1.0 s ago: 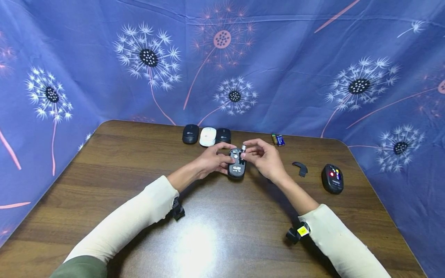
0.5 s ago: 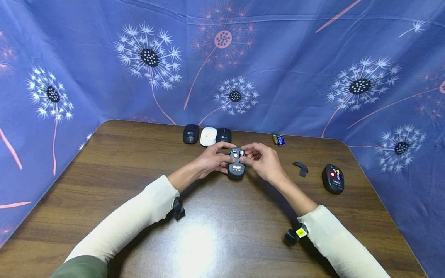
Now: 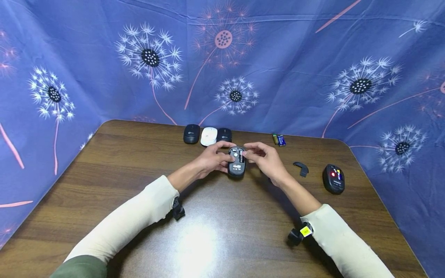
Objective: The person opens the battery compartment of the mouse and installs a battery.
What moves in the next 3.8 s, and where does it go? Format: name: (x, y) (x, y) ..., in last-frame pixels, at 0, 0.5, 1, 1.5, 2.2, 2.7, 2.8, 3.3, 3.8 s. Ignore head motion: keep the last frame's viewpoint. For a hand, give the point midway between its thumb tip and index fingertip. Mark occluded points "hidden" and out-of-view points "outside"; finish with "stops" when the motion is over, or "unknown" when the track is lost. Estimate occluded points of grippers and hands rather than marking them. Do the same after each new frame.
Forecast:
black wireless mouse: (236, 163) (238, 164) (240, 165) (240, 166) (238, 166) (239, 167) (240, 168) (244, 170) (245, 172)
black and white battery: (241, 156) (242, 157) (245, 160) (246, 161) (242, 159) (243, 161) (244, 162) (248, 164) (249, 166)
left hand: (239, 153) (240, 154) (244, 156) (245, 157) (240, 154) (239, 160) (240, 161) (245, 164) (246, 167)
right hand: (248, 150) (247, 154) (248, 157) (249, 159) (245, 155) (251, 159) (252, 159) (256, 163) (258, 165)

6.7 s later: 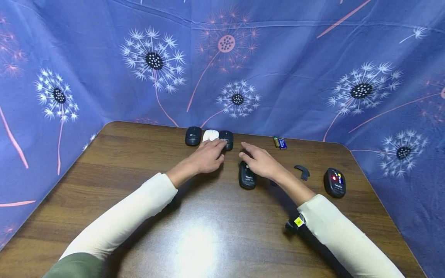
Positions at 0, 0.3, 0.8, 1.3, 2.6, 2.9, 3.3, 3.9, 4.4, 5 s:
black wireless mouse: (226, 140) (226, 140) (226, 140) (226, 140) (238, 142) (238, 142) (238, 143) (238, 144) (240, 144) (242, 141)
left hand: (229, 148) (228, 149) (227, 149) (228, 149) (240, 152) (239, 148) (235, 145) (233, 147) (237, 145) (240, 142)
right hand: (245, 147) (239, 148) (233, 149) (233, 150) (245, 151) (247, 148) (255, 144) (251, 147) (251, 144) (252, 139)

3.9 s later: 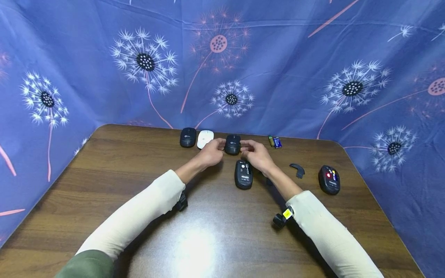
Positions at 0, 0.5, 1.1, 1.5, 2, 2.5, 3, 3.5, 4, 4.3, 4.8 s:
black wireless mouse: (233, 144) (235, 144) (236, 141) (236, 143) (237, 149) (237, 150) (237, 154) (237, 159) (238, 162) stops
curved black battery cover: hidden hidden hidden (237, 138) (238, 140) (238, 142) (239, 143) (239, 147) (240, 150) stops
left hand: (228, 147) (231, 145) (234, 142) (235, 142) (237, 144) (237, 146) (239, 147) (240, 151) (240, 154) stops

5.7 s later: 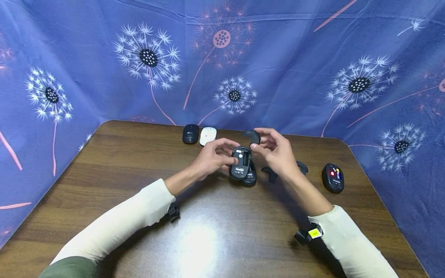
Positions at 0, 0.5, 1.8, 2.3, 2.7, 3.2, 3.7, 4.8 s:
curved black battery cover: (254, 137) (263, 145) (284, 168) (284, 171) stops
right hand: (257, 138) (268, 147) (290, 168) (292, 173) (293, 174) (293, 174) (294, 170) (296, 156)

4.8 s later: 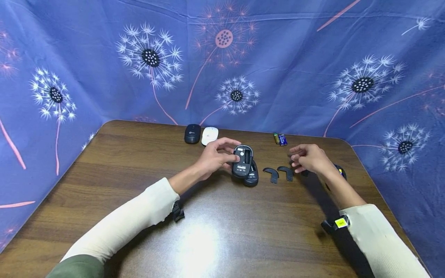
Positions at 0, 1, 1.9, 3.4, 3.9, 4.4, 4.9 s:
blue battery: (285, 140) (285, 140) (285, 140) (286, 140) (287, 140) (293, 140) (294, 142)
right hand: (298, 156) (296, 150) (294, 142) (289, 140) (292, 139) (301, 139) (300, 140)

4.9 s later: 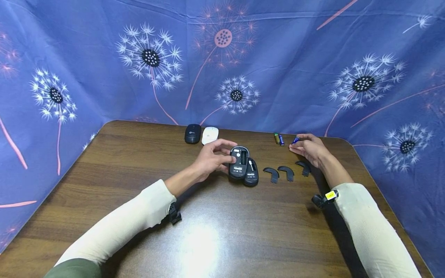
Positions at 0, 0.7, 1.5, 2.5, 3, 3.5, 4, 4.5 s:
blue battery: (295, 141) (293, 142) (288, 144) (276, 146) (265, 149) (256, 148) (250, 147) (243, 147)
right hand: (301, 140) (296, 140) (292, 144) (282, 147) (270, 147) (260, 146) (254, 144) (247, 146)

